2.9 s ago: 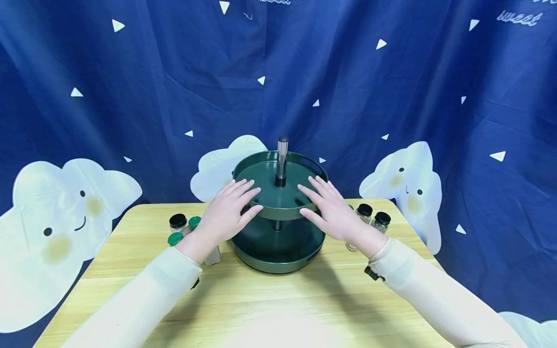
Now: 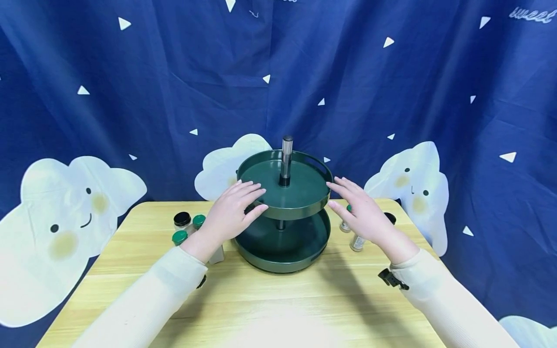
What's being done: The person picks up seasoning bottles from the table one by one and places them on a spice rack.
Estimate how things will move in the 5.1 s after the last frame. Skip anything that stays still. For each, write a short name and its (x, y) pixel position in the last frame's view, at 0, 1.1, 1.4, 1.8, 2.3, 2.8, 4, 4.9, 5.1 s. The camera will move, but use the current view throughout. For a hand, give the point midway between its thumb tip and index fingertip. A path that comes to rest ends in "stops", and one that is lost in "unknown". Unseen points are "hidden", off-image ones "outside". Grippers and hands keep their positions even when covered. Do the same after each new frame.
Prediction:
right hand: (327, 194) (344, 201) (348, 203) (352, 206) (353, 210) (354, 214) (355, 224) stops

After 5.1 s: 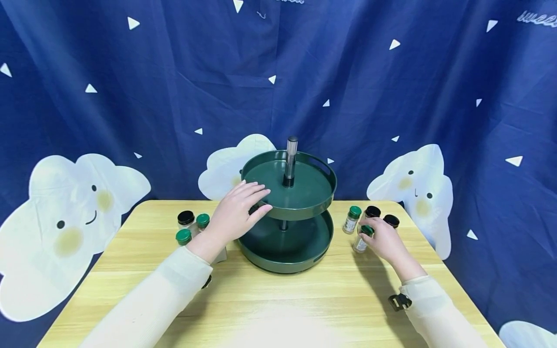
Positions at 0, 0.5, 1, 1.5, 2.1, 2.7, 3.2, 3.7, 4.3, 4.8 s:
round spice bottle with green cap: (364, 239) (364, 239) (365, 237) (365, 234) (365, 226) (364, 217) (363, 204) (363, 189) (352, 171) (335, 169)
right hand: (360, 229) (361, 229) (362, 226) (362, 222) (362, 213) (362, 204) (362, 191) (365, 174) (353, 157) (335, 154)

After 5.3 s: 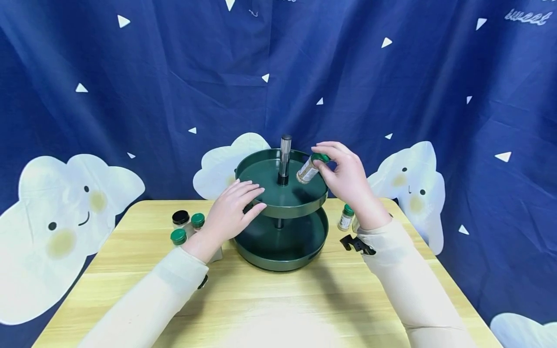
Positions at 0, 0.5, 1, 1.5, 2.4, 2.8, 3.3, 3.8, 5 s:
round spice bottle with green cap: (312, 167) (303, 172) (296, 176) stops
right hand: (311, 155) (301, 159) (295, 164) (291, 165) (287, 164) (286, 163) (286, 163) (288, 162) (301, 167)

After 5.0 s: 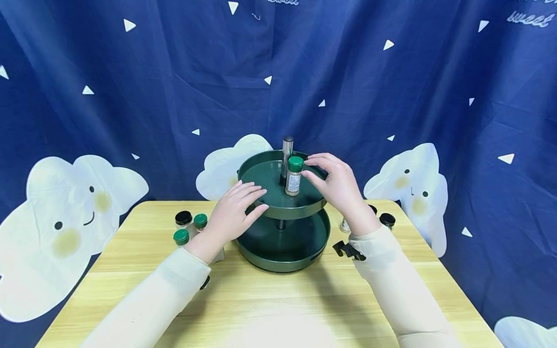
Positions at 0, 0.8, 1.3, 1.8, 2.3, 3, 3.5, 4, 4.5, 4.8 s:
right hand: (303, 168) (321, 175) (333, 178) (350, 181) (361, 184) (372, 189) (377, 195) (380, 203) (381, 208) (381, 211)

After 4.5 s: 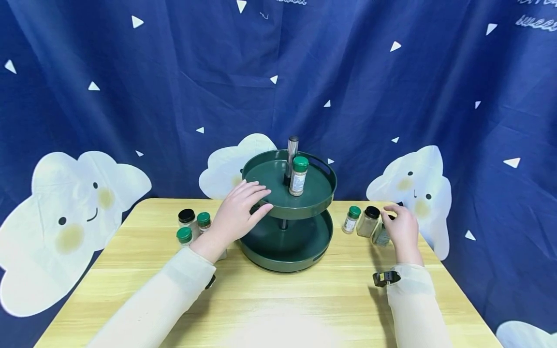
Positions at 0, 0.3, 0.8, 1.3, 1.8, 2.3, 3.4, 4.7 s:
square black-capped jar of green herbs: (382, 232) (382, 232) (382, 231) (382, 232) (382, 233) (383, 235) (386, 225) (391, 213)
right hand: (384, 210) (385, 213) (384, 217) (385, 219) (385, 220) (386, 221) (388, 210) (387, 198)

